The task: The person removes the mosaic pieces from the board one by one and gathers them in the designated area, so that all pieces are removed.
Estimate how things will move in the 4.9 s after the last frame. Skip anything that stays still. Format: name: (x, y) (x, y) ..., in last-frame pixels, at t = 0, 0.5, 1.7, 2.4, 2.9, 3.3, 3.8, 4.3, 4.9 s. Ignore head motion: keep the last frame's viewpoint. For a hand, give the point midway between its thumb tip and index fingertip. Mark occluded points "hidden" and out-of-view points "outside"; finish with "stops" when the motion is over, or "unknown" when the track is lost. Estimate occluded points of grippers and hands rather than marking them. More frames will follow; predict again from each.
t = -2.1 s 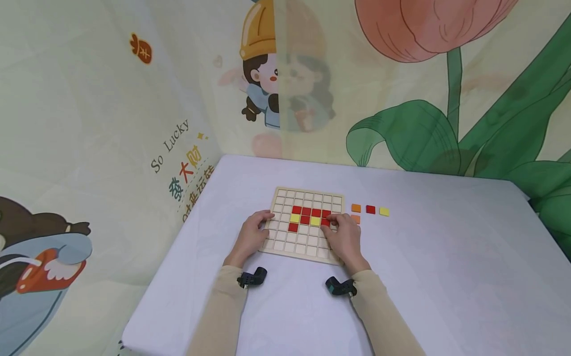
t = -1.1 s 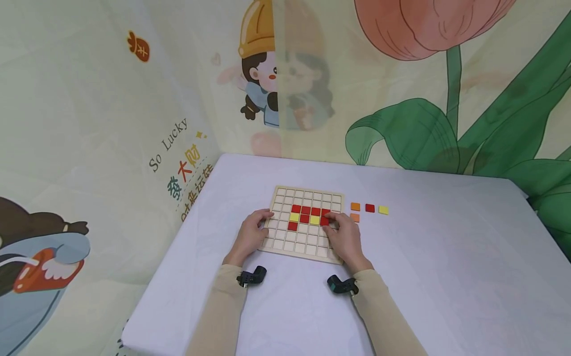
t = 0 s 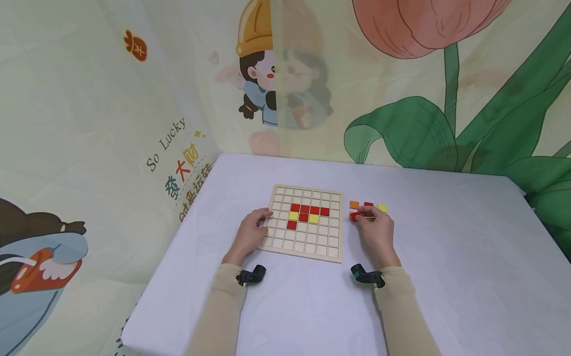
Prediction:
red square mosaic tile: (354, 216) (370, 216) stops
right hand: (358, 214) (374, 213) (373, 216) (375, 212) (358, 211) (333, 215) (324, 215) stops

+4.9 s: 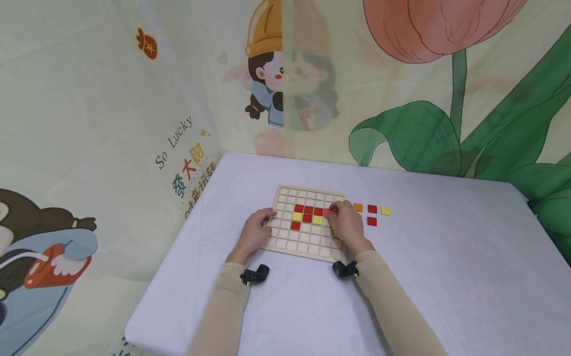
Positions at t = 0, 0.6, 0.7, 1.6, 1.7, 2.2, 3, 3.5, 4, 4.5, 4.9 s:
red square mosaic tile: (327, 213) (328, 212) (328, 212) (358, 216) (368, 216) (385, 220) stops
right hand: (328, 213) (327, 213) (327, 213) (360, 214) (370, 216) (387, 219) (389, 224) (388, 224) (378, 220) (344, 223) (325, 222)

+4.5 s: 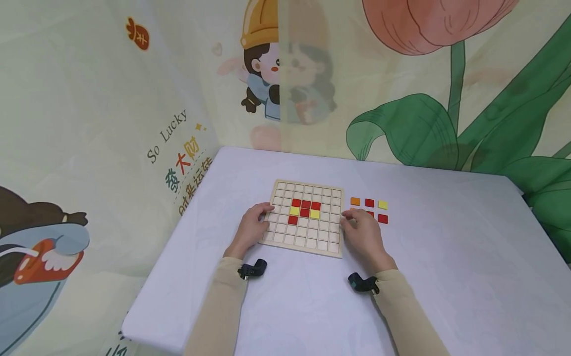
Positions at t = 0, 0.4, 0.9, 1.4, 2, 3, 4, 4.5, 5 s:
yellow square mosaic tile: (315, 214) (315, 214) (315, 214) (315, 214) (314, 214) (328, 212) (358, 222) stops
right hand: (341, 218) (323, 217) (315, 217) (314, 216) (313, 216) (327, 213) (360, 223) stops

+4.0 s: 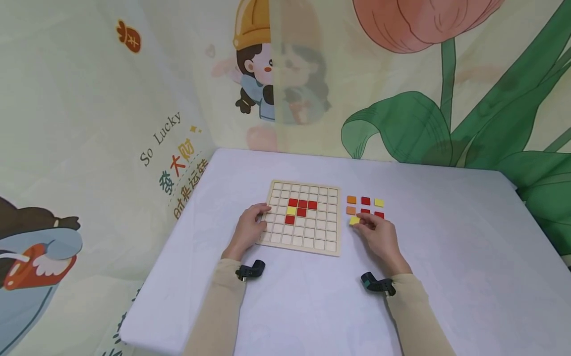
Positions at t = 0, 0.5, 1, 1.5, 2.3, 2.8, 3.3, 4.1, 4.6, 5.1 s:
right hand: (356, 222) (353, 222) (353, 223) (353, 223) (344, 215) (311, 219) (294, 218) (288, 219) stops

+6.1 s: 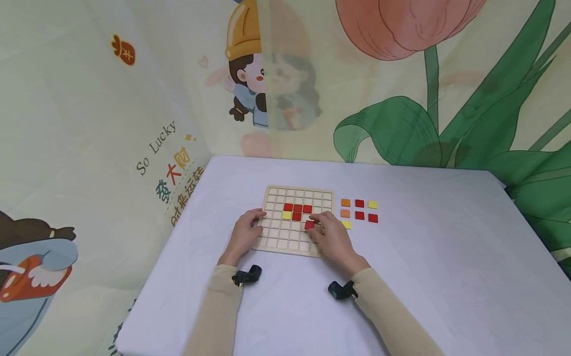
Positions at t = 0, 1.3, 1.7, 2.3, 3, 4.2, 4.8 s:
red square mosaic tile: (310, 224) (365, 225) (365, 227) (361, 227) stops
right hand: (307, 224) (365, 224) (365, 226) (361, 226) (362, 225) (367, 222) (344, 224)

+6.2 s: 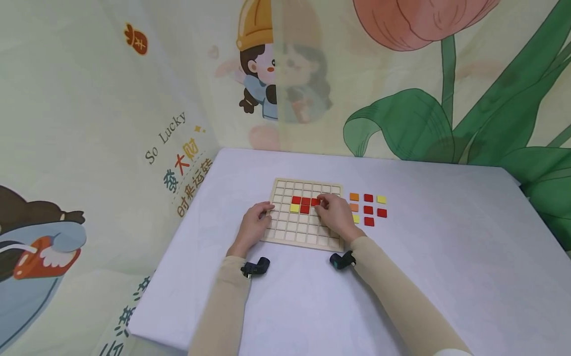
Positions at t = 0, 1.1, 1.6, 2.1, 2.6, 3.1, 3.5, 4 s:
red square mosaic tile: (315, 202) (316, 202) (316, 202) (316, 201) (315, 201) (326, 203) (340, 211) (361, 213)
right hand: (315, 203) (314, 204) (314, 203) (314, 203) (312, 202) (324, 203) (338, 212) (362, 215)

